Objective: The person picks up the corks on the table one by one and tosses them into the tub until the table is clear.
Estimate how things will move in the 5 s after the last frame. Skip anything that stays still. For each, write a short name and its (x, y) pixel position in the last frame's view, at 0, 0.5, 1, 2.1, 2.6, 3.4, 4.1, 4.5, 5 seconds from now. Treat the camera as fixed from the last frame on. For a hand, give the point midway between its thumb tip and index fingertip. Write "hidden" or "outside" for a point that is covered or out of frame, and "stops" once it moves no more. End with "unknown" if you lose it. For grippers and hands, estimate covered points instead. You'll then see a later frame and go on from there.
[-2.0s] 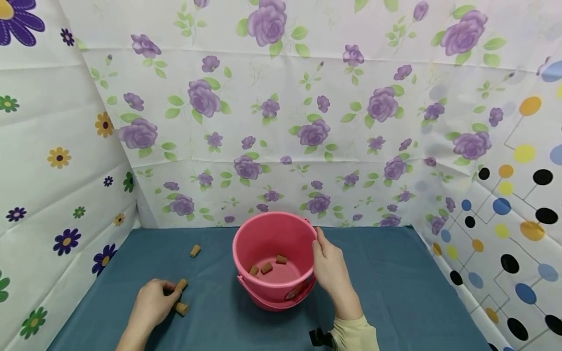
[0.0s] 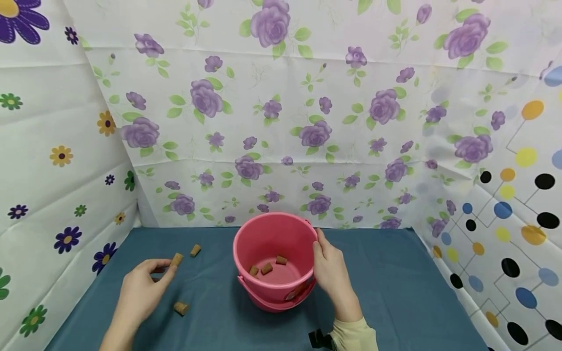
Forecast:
brown cork: (177, 259) (198, 248) (222, 239) (232, 241) (238, 244) (243, 245) (254, 248) (258, 249) (260, 249)
left hand: (176, 263) (197, 249) (220, 242) (231, 244) (236, 246) (240, 248) (251, 251) (255, 252) (257, 251)

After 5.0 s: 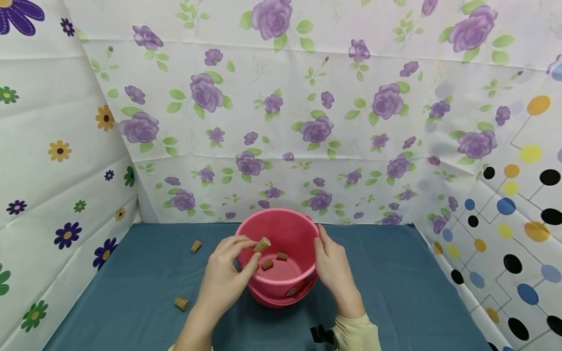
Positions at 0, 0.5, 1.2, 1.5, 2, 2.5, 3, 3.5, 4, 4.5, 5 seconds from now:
left hand: (258, 248) (264, 250) (263, 249) (262, 247) (260, 246) (257, 245) (235, 243) (193, 253) (181, 283) (188, 295) (189, 300)

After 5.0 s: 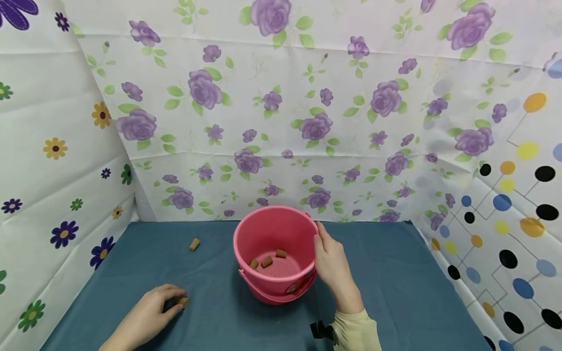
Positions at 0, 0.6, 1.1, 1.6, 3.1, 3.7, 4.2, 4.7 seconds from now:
brown cork: (183, 302) (182, 303) (181, 303) (183, 303) (183, 299) (183, 286) (188, 264) (195, 252)
left hand: (188, 298) (183, 295) (179, 299) (182, 300) (182, 298) (181, 285) (186, 264) (192, 252)

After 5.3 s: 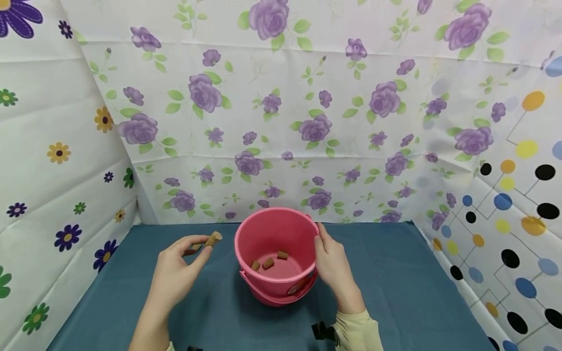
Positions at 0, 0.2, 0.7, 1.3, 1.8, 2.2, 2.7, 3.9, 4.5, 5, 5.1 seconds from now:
brown cork: (213, 240) (225, 235) (251, 232) (249, 232) (251, 232) (264, 237) (269, 239) (266, 273) stops
left hand: (211, 239) (222, 236) (247, 234) (245, 235) (248, 235) (260, 240) (264, 241) (263, 239) (260, 238) (253, 235) (250, 233)

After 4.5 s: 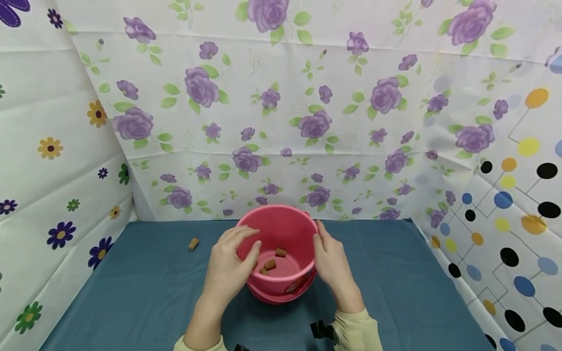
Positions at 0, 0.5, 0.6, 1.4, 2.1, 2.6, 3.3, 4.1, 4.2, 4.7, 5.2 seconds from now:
left hand: (259, 237) (251, 233) (248, 232) (201, 226) (187, 230) (193, 233) (199, 242) (189, 243) stops

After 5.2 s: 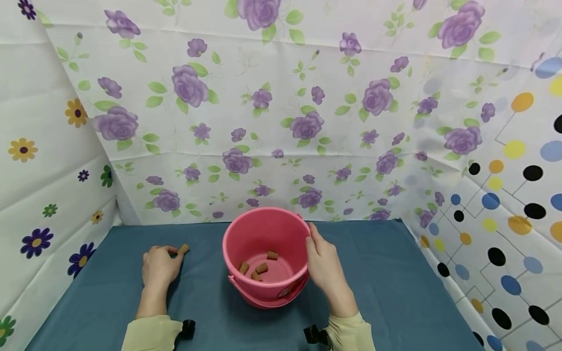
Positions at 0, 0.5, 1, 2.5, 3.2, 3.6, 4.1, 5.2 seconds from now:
brown cork: (184, 250) (187, 235) (191, 230) (203, 225) (209, 225) (216, 225) (230, 229) (256, 234)
left hand: (180, 250) (184, 236) (189, 231) (200, 226) (206, 226) (213, 226) (227, 231) (252, 237)

